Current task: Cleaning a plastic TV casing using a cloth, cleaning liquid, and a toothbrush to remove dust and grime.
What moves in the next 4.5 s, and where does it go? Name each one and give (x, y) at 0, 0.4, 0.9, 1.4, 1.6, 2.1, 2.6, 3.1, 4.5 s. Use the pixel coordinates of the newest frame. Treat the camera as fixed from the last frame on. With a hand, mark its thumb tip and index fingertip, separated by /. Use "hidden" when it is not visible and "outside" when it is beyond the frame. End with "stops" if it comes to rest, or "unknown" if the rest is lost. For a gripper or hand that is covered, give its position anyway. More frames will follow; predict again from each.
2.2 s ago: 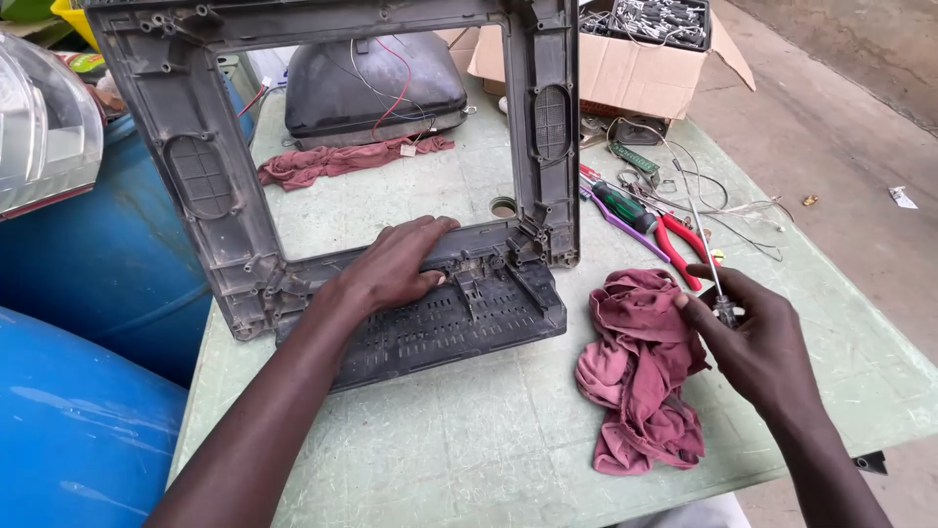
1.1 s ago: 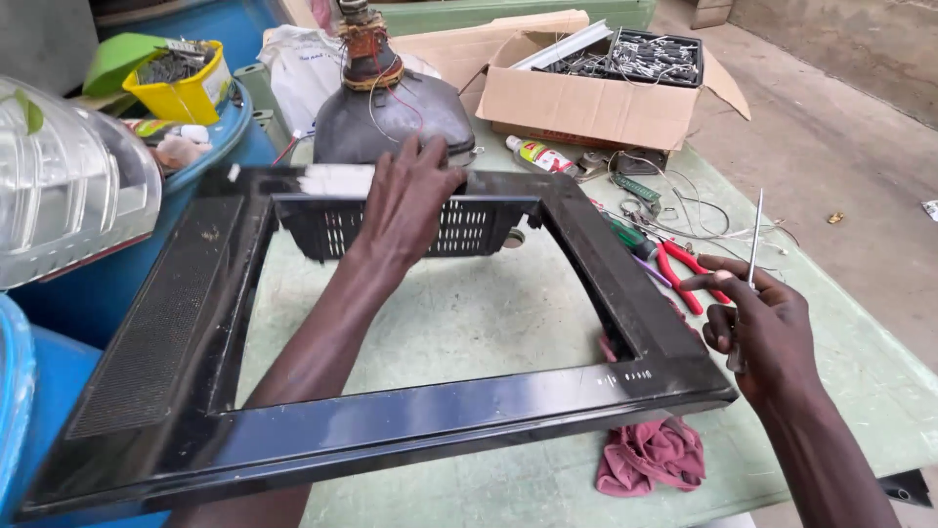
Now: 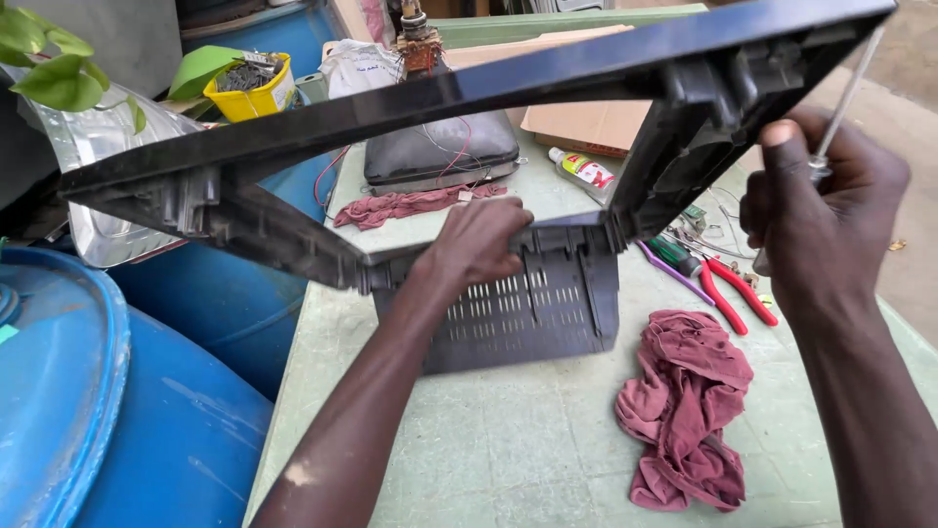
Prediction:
black plastic TV casing: (484, 242) (489, 320) (474, 355) (466, 321) (441, 286) (453, 288) (453, 288) (453, 288) (407, 364)
clear-handled screwdriver: (824, 154) (713, 111) (621, 185) (619, 217) (629, 228) (629, 280) stops
crumpled maroon cloth: (686, 406) (686, 406) (686, 406) (686, 406) (686, 406) (677, 414) (683, 441) (586, 396) (691, 373)
left hand: (500, 252)/(505, 246) (523, 332)/(528, 296) (511, 353)/(497, 337) (495, 334)/(520, 328) (456, 300)/(485, 285) (593, 334)/(631, 314) (739, 353)/(711, 339) (680, 370)/(665, 361) (355, 352)/(300, 294)
right hand: (770, 117)/(765, 148) (691, 117)/(693, 153) (619, 205)/(618, 222) (613, 232)/(609, 234) (649, 246)/(647, 227) (660, 337)/(679, 338) (648, 446)/(658, 395) (585, 385)/(561, 353) (733, 327)/(745, 321)

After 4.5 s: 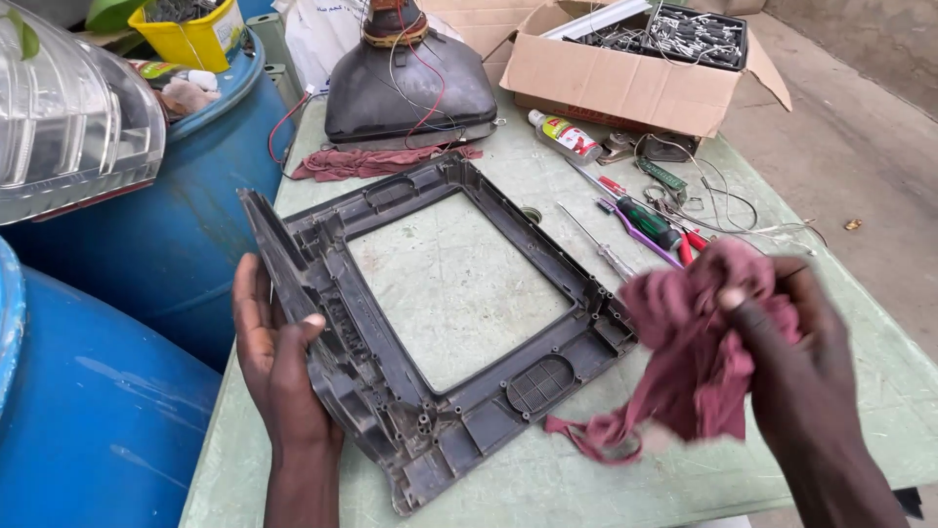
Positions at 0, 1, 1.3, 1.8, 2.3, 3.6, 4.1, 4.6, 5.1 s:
black plastic TV casing: (374, 334) (389, 329) (403, 325) (431, 361) (456, 261) (436, 248) (436, 243) (435, 239) (430, 237)
crumpled maroon cloth: (696, 345) (595, 403) (613, 461) (650, 461) (673, 269) (512, 284) (527, 322) (528, 315) (502, 303)
left hand: (314, 320)/(248, 253) (307, 319)/(265, 258) (301, 329)/(252, 268) (312, 409)/(238, 340) (411, 407)/(379, 350) (329, 249)/(275, 229) (319, 251)/(262, 223) (312, 271)/(254, 243) (312, 267)/(243, 246)
right hand: (726, 296)/(740, 290) (593, 385)/(578, 395) (595, 410)/(605, 443) (657, 410)/(663, 437) (666, 202)/(663, 202) (495, 331)/(503, 298) (507, 291)/(500, 266) (509, 304)/(504, 264) (432, 310)/(433, 288)

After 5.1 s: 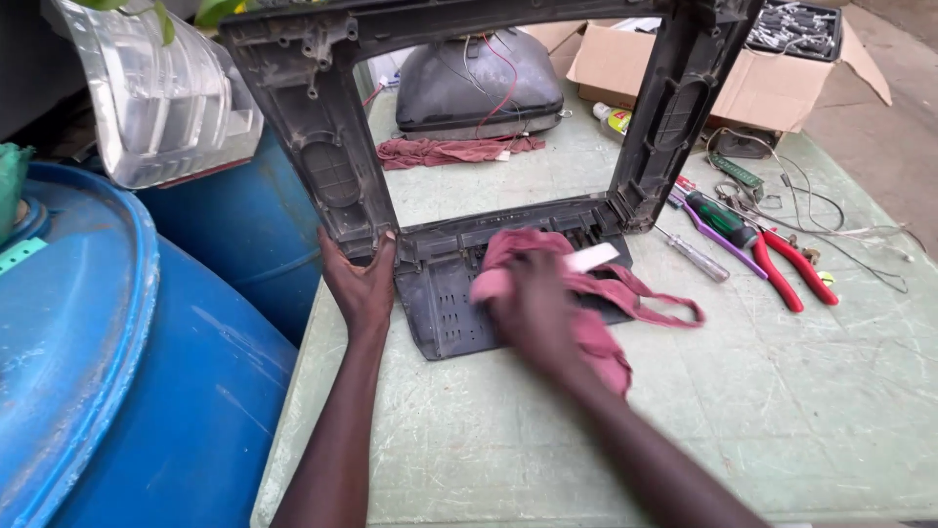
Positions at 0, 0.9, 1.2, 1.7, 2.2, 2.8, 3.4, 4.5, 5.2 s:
black plastic TV casing: (501, 223) (502, 225) (503, 228) (500, 224) (497, 225) (499, 226) (512, 225) (526, 224) (519, 228)
crumpled maroon cloth: (564, 293) (551, 344) (592, 277) (745, 351) (695, 326) (694, 298) (705, 349) stops
clear cleaning liquid bottle with white cap: (614, 119) (614, 119) (614, 119) (614, 119) (614, 119) (614, 119) (614, 119) hidden (666, 389)
left hand: (387, 246)/(328, 223) (388, 235)/(320, 226) (389, 240)/(328, 224) (386, 241)/(329, 227) (391, 233)/(323, 221) (388, 243)/(334, 224) (384, 249)/(340, 227) (404, 242)/(332, 237) (535, 307)/(540, 271)
right hand: (501, 293)/(502, 272) (586, 386)/(538, 378) (601, 303)/(596, 264) (738, 312)/(743, 300) (630, 323)/(618, 288) (690, 322)/(682, 268) (683, 140)/(689, 117) unknown

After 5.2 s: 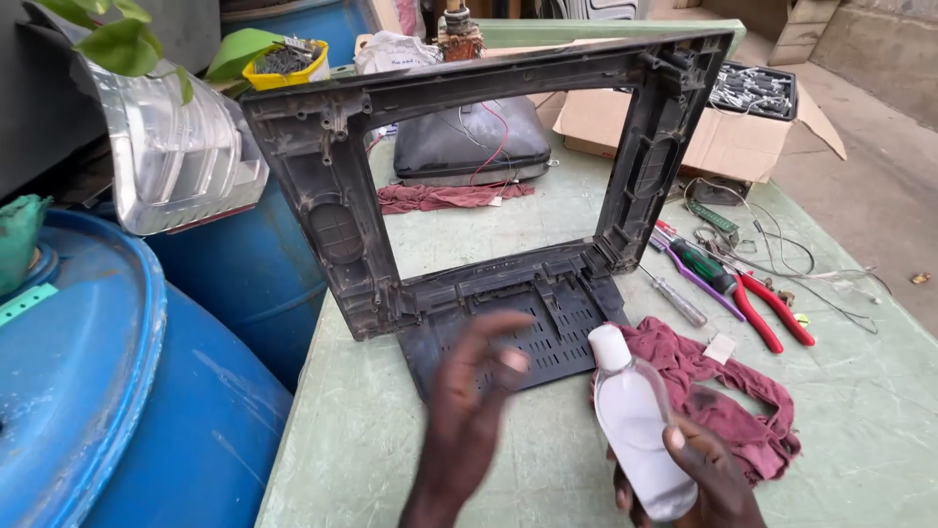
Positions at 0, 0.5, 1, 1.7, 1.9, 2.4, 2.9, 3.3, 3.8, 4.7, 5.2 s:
black plastic TV casing: (501, 274) (501, 274) (501, 274) (501, 274) (501, 274) (489, 268) (489, 269) (488, 270) (487, 267) (486, 263) (487, 272)
clear cleaning liquid bottle with white cap: (640, 428) (614, 426) (591, 445) (579, 359) (516, 328) (481, 308) (488, 306) (488, 306) (488, 303) (472, 286) (561, 261)
left hand: (509, 353)/(516, 318) (589, 394)/(575, 359) (572, 417)/(594, 378) (359, 331)/(340, 301) (318, 265)/(287, 237) (352, 260)/(359, 299) (350, 263)/(347, 299) (349, 263)/(348, 298) (348, 264)/(349, 298) (347, 261)/(357, 301) (350, 261)/(343, 297)
right hand: (667, 434)/(620, 425) (611, 461)/(608, 404) (587, 476)/(593, 407) (578, 391)/(577, 349) (527, 344)/(527, 304) (486, 319)/(489, 290) (491, 316)/(495, 277) (489, 317)/(494, 277) (494, 311)/(496, 274) (483, 293)/(485, 261) (572, 265)/(575, 234)

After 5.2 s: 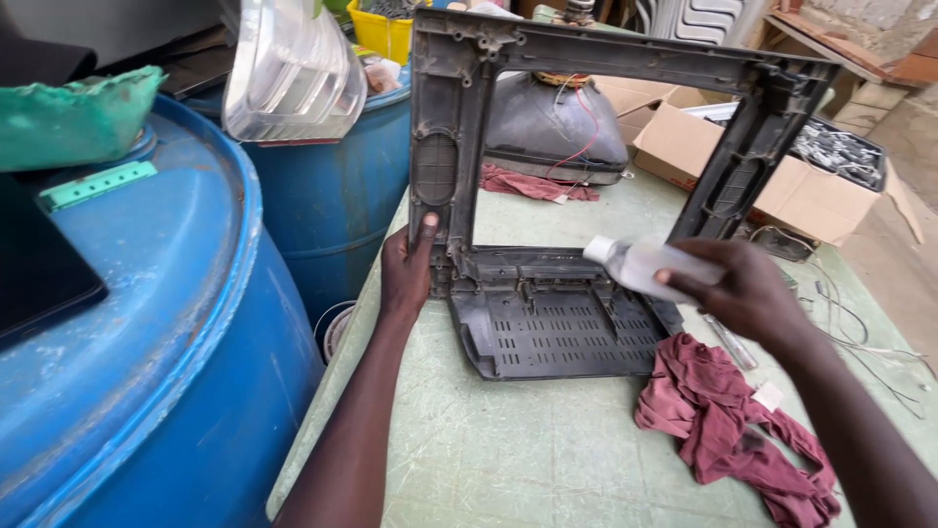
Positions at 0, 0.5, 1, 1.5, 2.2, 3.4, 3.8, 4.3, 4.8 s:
clear cleaning liquid bottle with white cap: (652, 270) (675, 270) (694, 277) (699, 276) (588, 281) (549, 284) (534, 292) (649, 326) (648, 363)
left hand: (432, 219)/(413, 254) (427, 222)/(430, 263) (428, 224)/(432, 266) (427, 222)/(429, 267) (426, 224)/(406, 261) stops
right hand: (661, 277)/(666, 247) (683, 278)/(689, 250) (700, 291)/(705, 262) (700, 292)/(706, 263) (607, 297)/(604, 265) (550, 297)/(561, 258) (535, 309)/(540, 269) (654, 342)/(652, 307) (654, 373)/(656, 334)

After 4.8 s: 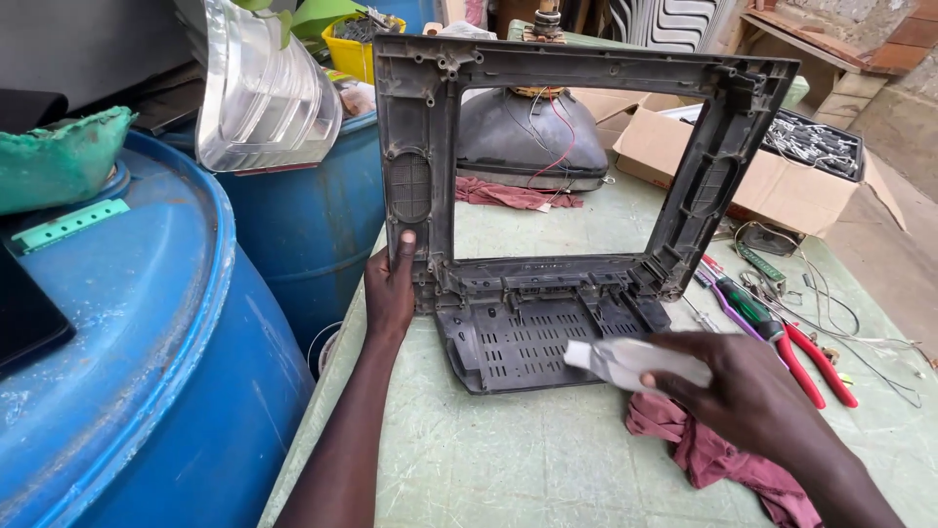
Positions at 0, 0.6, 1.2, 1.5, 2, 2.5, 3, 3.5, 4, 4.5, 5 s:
clear cleaning liquid bottle with white cap: (638, 365) (630, 324) (702, 333) (652, 313) (751, 316) (713, 335) (829, 282) (727, 262) stops
left hand: (409, 236)/(396, 276) (408, 238)/(413, 280) (408, 241)/(396, 282) (405, 245)/(415, 285) (404, 242)/(409, 286) stops
right hand: (644, 375)/(645, 336) (643, 336)/(642, 305) (711, 345)/(725, 309) (667, 323)/(670, 297) (766, 330)/(773, 299) (726, 345)/(728, 314) (833, 304)/(856, 265) (718, 276)/(739, 255) (763, 318)/(765, 310) (759, 336)/(756, 335) (755, 333)/(757, 339)

